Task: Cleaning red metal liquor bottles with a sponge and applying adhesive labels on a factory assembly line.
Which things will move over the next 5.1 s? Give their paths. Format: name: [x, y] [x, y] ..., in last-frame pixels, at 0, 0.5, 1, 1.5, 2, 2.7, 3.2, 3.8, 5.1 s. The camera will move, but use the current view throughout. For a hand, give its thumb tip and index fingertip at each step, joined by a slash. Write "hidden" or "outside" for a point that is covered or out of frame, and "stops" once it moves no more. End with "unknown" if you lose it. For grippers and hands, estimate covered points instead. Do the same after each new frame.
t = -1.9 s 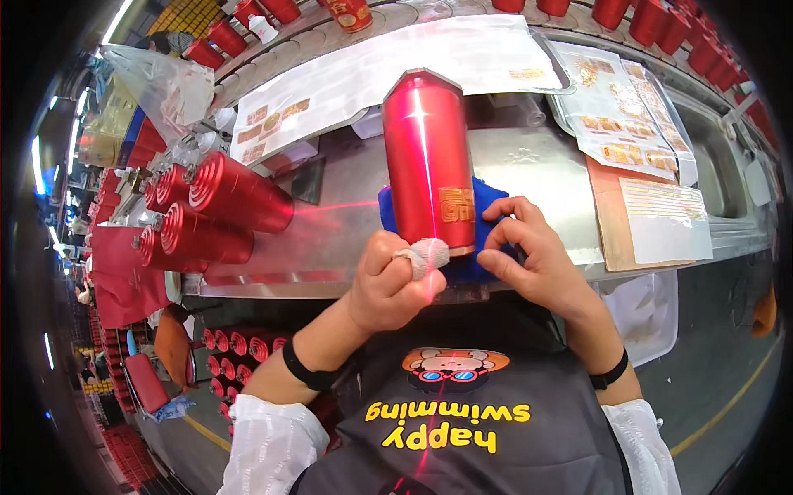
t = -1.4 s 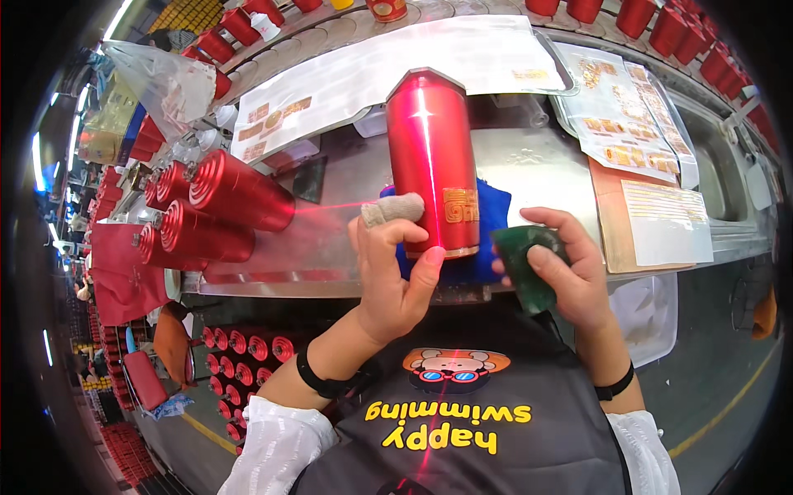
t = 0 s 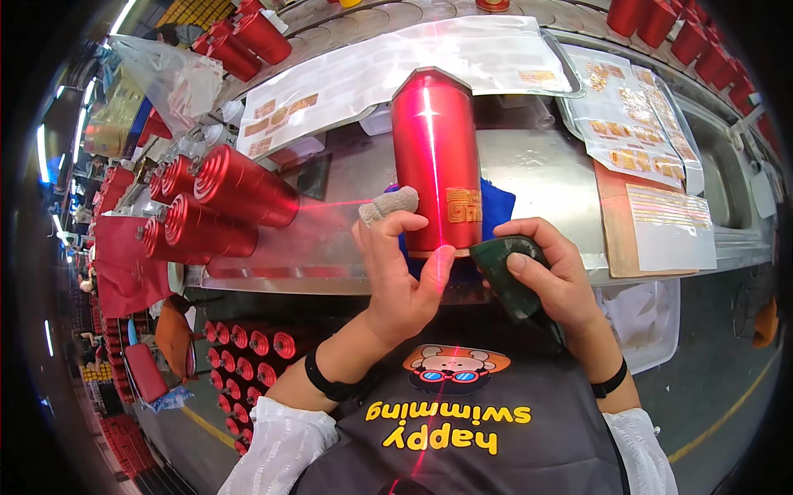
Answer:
left hand: [441, 249]/[418, 220] [436, 263]/[435, 258] [436, 267]/[434, 261] [453, 250]/[439, 230] [459, 250]/[441, 228] [451, 250]/[435, 227] [456, 249]/[440, 226] [431, 279]/[436, 279] [446, 253]/[436, 226]

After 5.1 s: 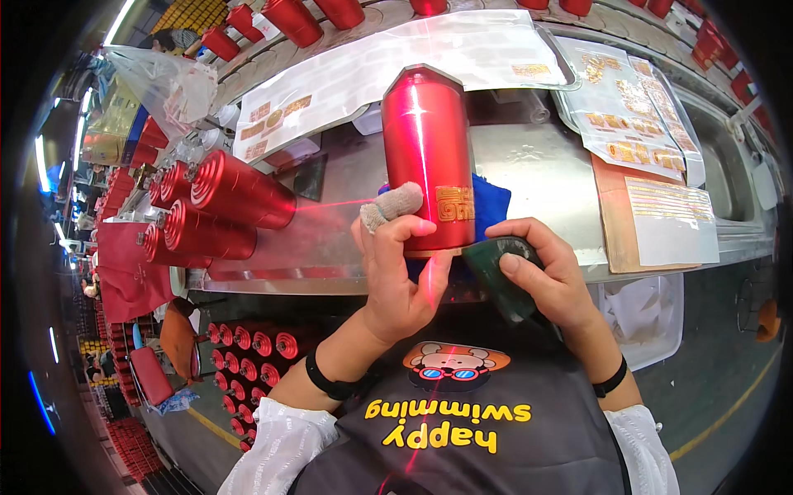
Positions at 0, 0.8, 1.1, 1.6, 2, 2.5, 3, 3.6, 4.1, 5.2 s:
dark green scraper: [502, 272] [502, 271] [501, 271] [505, 271] [510, 269] [533, 252] [509, 280] [510, 279] [504, 286] [495, 287]

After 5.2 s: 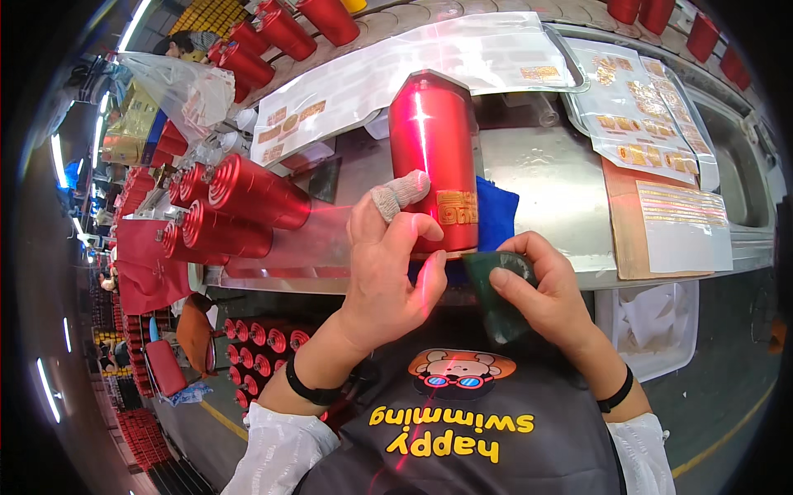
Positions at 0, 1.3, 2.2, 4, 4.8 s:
dark green scraper: [499, 291] [509, 282] [510, 284] [480, 307] [484, 307]
left hand: [428, 256]/[434, 237] [435, 268]/[461, 253] [441, 256]/[455, 223] [442, 255]/[430, 199] [443, 256]/[429, 197]
right hand: [493, 277]/[497, 262] [503, 266]/[507, 253] [504, 268]/[507, 254] [476, 293]/[490, 282] [482, 293]/[493, 283]

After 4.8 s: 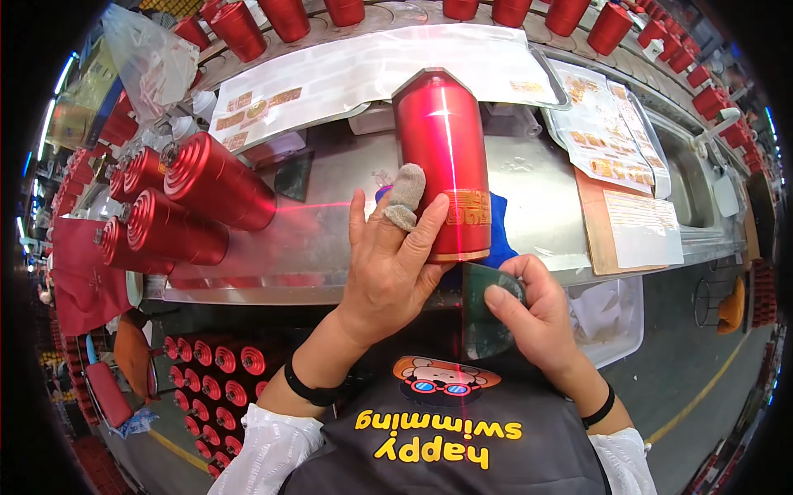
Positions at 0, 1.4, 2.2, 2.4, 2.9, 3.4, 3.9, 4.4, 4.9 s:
dark green scraper: [489, 307] [492, 301] [493, 300] [498, 297] [515, 287] [509, 274] [470, 271] [472, 270] [481, 271]
left hand: [443, 258]/[441, 196] [450, 247]/[436, 184] [449, 248]/[437, 186] [428, 269]/[435, 254] [463, 289]/[478, 277] [426, 267]/[421, 234] [432, 257]/[437, 198] [442, 260]/[411, 196] [456, 250]/[452, 185]
right hand: [489, 293]/[494, 283] [490, 284]/[495, 274] [491, 283]/[498, 276] [498, 281]/[504, 274] [515, 271]/[520, 259] [508, 281]/[509, 261] [488, 293]/[482, 277] [490, 287]/[487, 275] [495, 284]/[494, 273]

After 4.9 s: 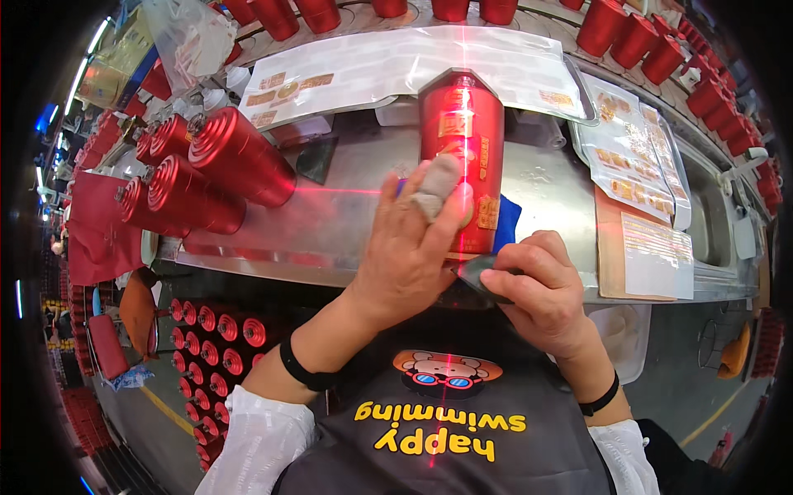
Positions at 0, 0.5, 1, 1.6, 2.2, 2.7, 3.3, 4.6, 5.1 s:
red metal liquor bottle with gold decals: [462, 165] [455, 167] [453, 167] [455, 168] [458, 166] [457, 167] [455, 164] [454, 166] [428, 217]
left hand: [461, 251]/[462, 185] [456, 254]/[441, 185] [449, 266]/[420, 190] [458, 254]/[454, 186] [454, 262]/[419, 181] [455, 261]/[412, 178] [448, 258]/[406, 183] [419, 88]/[444, 97] [349, 92]/[404, 104]
right hand: [493, 289]/[493, 278] [492, 287]/[493, 279] [490, 288]/[490, 279] [493, 288]/[494, 281] [491, 290]/[495, 282] [500, 293]/[496, 284] [494, 290]/[492, 279] [481, 266]/[494, 203] [489, 280]/[515, 225]

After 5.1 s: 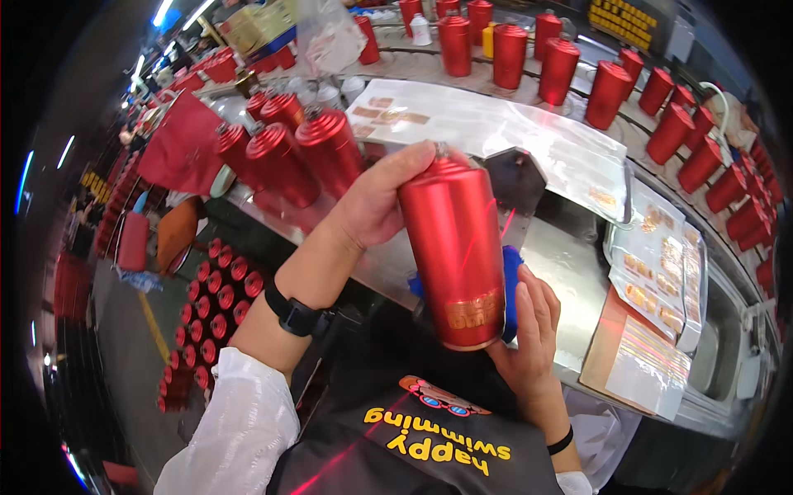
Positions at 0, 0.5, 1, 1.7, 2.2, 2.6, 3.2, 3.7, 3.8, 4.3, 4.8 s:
red metal liquor bottle with gold decals: [454, 251] [485, 247] [490, 231] [492, 227] [494, 235] [494, 235] [493, 237] stops
translucent gold decal label: hidden hidden hidden hidden hidden hidden hidden [654, 232] [658, 226] [534, 231] [516, 217]
left hand: [431, 142]/[467, 164] [498, 155]/[510, 178] [507, 138]/[514, 168] [459, 211]/[476, 195] [468, 241]/[479, 208] [463, 241]/[475, 207] [459, 246]/[471, 210] [456, 250]/[466, 211] [456, 267]/[466, 212] [471, 315]/[465, 224] [512, 229]/[486, 174]
right hand: [486, 328]/[518, 283] [477, 326]/[514, 274] [474, 307]/[516, 258] [629, 216]/[620, 211] [629, 221]/[619, 209] [619, 206]/[639, 210] [633, 204]/[641, 206] [654, 243]/[657, 243] [664, 234]/[665, 234] [554, 222]/[561, 219] [526, 221]/[537, 216]

